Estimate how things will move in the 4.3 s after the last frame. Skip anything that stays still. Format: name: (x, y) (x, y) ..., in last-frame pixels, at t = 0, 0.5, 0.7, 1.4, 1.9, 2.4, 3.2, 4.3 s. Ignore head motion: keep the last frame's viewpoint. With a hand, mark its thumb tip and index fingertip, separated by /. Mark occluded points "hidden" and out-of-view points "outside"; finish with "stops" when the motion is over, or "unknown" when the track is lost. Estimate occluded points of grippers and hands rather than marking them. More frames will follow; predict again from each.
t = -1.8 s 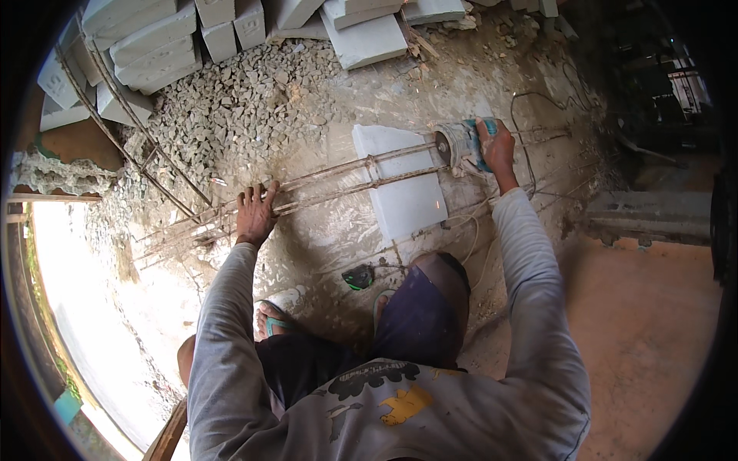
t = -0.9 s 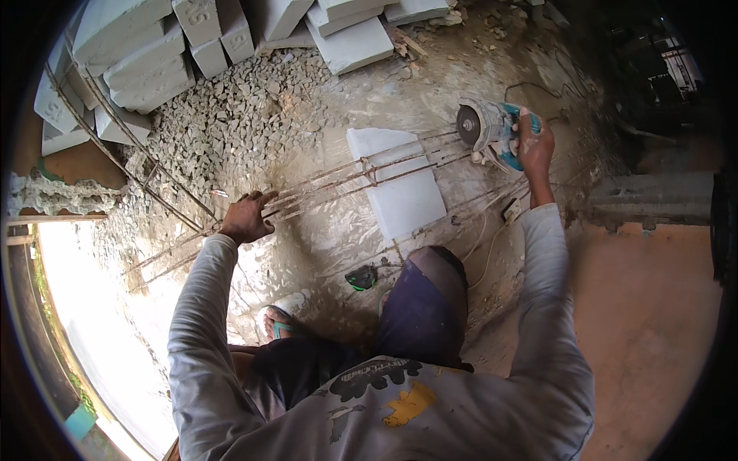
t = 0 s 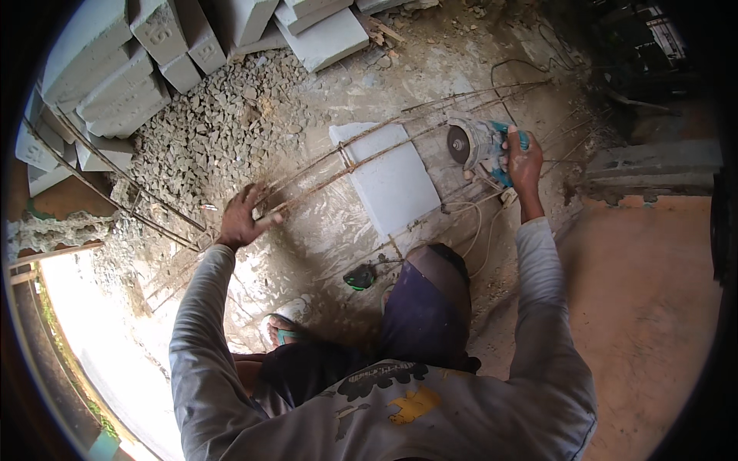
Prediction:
teal angle grinder: (482, 149) (449, 124) (446, 122) (444, 121) (444, 113) (436, 117) stops
long rusty rebar cage: (347, 158) (339, 155) (340, 154) (344, 157) (330, 157) (337, 157) stops
left hand: (278, 220)/(259, 181) (261, 227)/(262, 181) stops
right hand: (510, 126)/(508, 137) (466, 104)/(472, 107) (460, 104)/(467, 104) (459, 110)/(467, 110) (443, 107)/(454, 106) (449, 107)/(461, 107) stops

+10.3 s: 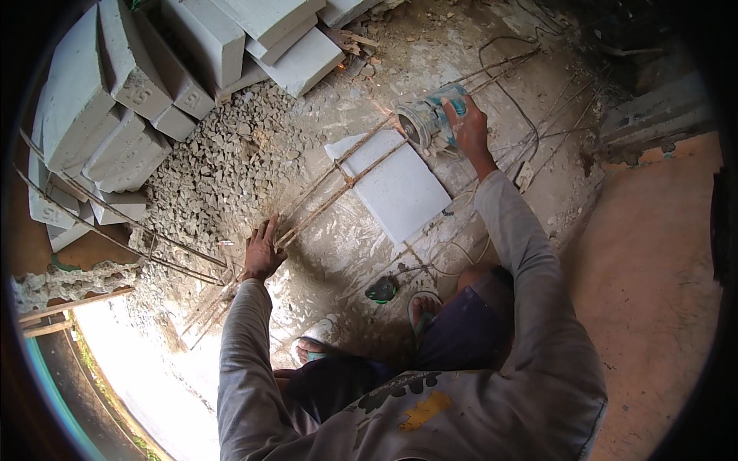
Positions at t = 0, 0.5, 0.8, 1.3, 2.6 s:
teal angle grinder: (432, 116) (442, 125) (469, 124) (526, 146) (554, 223)
right hand: (442, 101)/(455, 100) (454, 107)/(462, 107) (490, 101)/(490, 109) (565, 137)/(552, 141) (548, 239)/(564, 236)

